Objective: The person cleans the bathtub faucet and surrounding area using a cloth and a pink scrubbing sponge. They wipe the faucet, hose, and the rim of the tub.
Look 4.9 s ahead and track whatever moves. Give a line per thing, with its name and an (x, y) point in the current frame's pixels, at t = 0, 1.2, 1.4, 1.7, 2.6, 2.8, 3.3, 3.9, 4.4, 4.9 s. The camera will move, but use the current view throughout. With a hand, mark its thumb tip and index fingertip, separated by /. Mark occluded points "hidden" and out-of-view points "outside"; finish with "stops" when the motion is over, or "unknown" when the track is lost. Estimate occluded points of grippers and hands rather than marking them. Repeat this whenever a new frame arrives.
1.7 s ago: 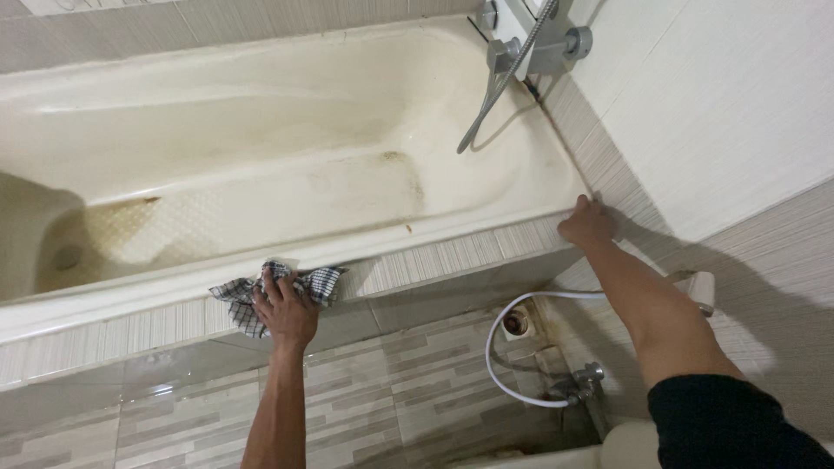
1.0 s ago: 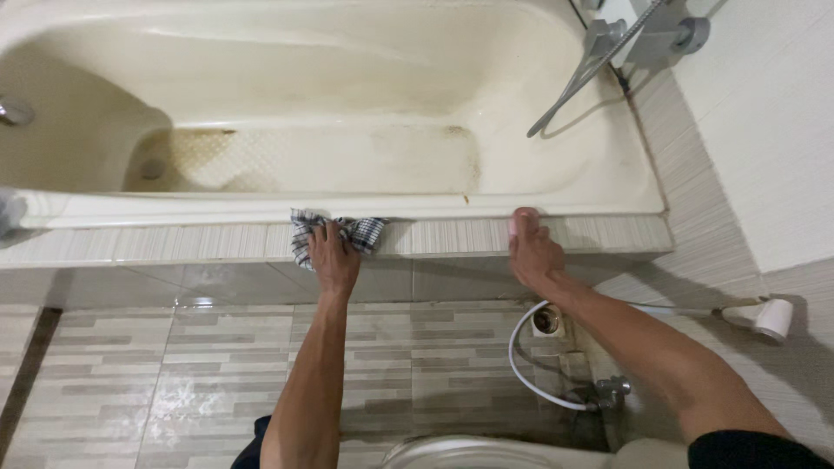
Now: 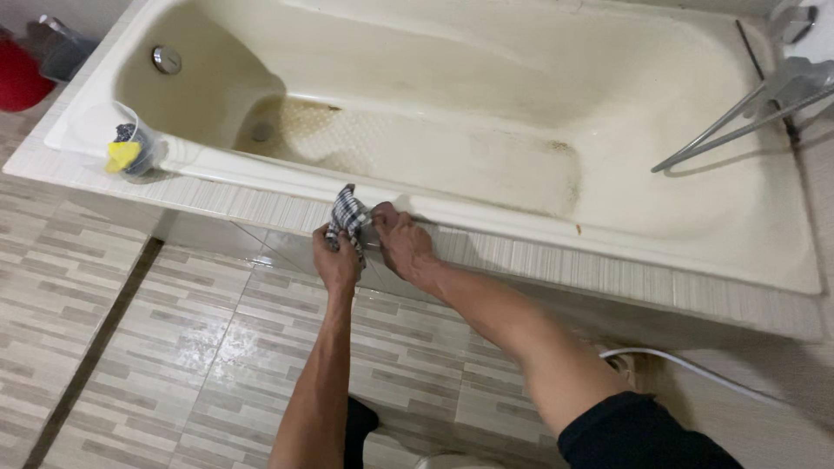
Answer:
checkered cloth: (345, 219) (298, 229) (312, 230) (381, 233) (507, 244) (553, 252) (574, 257) (566, 257) (562, 252) (576, 249)
pink scrubbing sponge: (382, 215) (332, 206) (364, 215) (468, 237) (821, 276) (829, 256) (816, 200) (794, 159) (784, 158) (809, 215)
left hand: (342, 232)/(330, 225) (295, 240)/(279, 227) (307, 234)/(294, 222) (381, 230)/(357, 219) (509, 274)/(514, 240) (561, 289)/(575, 257) (622, 281)/(607, 251) (615, 268)/(599, 264) (610, 267)/(594, 262) (615, 272)/(595, 245)
right hand: (390, 244)/(381, 213) (340, 231)/(333, 211) (377, 232)/(365, 218) (463, 250)/(455, 226) (756, 268)/(769, 255) (777, 264)/(791, 245) (770, 212)/(788, 194) (754, 180)/(769, 158) (757, 158)/(777, 147) (762, 230)/(787, 211)

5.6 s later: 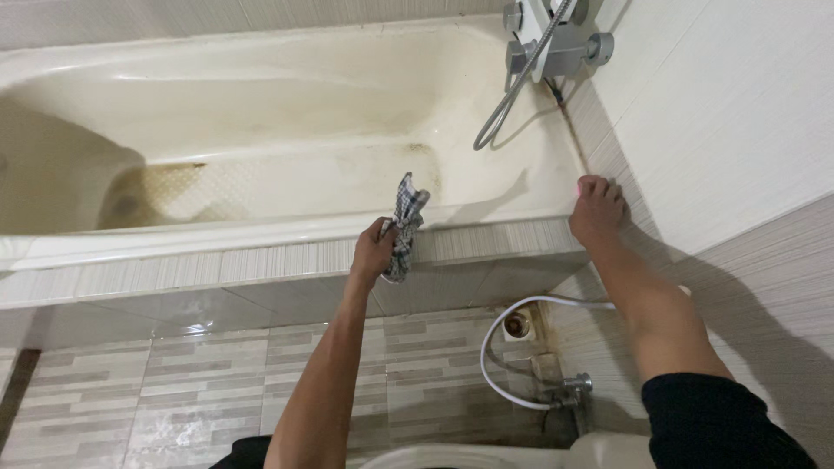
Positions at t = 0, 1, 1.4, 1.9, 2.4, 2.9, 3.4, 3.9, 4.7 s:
checkered cloth: (405, 224) (426, 204) (423, 185) (463, 198) (439, 190) (437, 232) (418, 251) (518, 230) (574, 242)
pink scrubbing sponge: (586, 189) (594, 237) stops
left hand: (395, 230)/(395, 225) (402, 196)/(417, 189) (345, 183)/(357, 169) (368, 201)/(319, 182) (435, 199)/(436, 199) (435, 204)/(428, 187) (410, 190)/(399, 179) (337, 224)/(329, 215) (202, 287)/(202, 281)
right hand: (578, 212)/(587, 182) (498, 163)/(495, 190) (473, 156)/(475, 148) (495, 114)/(491, 126) (540, 72)/(559, 48) (472, 163)/(423, 173) (421, 245)/(438, 191) (494, 238)/(524, 190) (518, 250)/(542, 219)

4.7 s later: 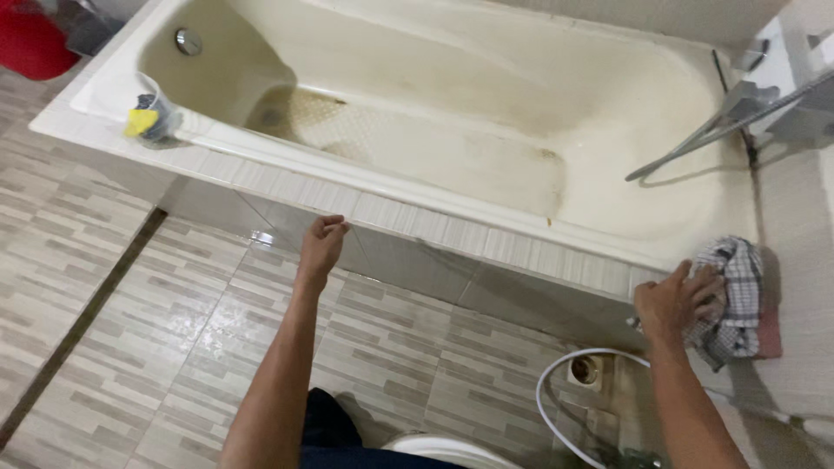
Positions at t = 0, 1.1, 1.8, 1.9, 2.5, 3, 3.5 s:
checkered cloth: (727, 297) hidden (776, 339) stops
clear plastic container with steel wool: (143, 112) (165, 125) (329, 73) (376, 50) outside outside (746, 20)
yellow sponge: (141, 122) (168, 138) (323, 78) (368, 52) outside outside (754, 19)
left hand: (345, 223)/(342, 217) (175, 154)/(163, 185) (321, 148)/(303, 132) (360, 141)/(343, 124) (534, 155)/(520, 102) (576, 134)/(572, 100) (630, 130)/(635, 121)
right hand: (650, 285)/(689, 262) (578, 280)/(576, 275) (584, 280)/(588, 264) (592, 274)/(602, 259) (573, 151)/(555, 96) (606, 133)/(616, 99) (697, 134)/(706, 123)

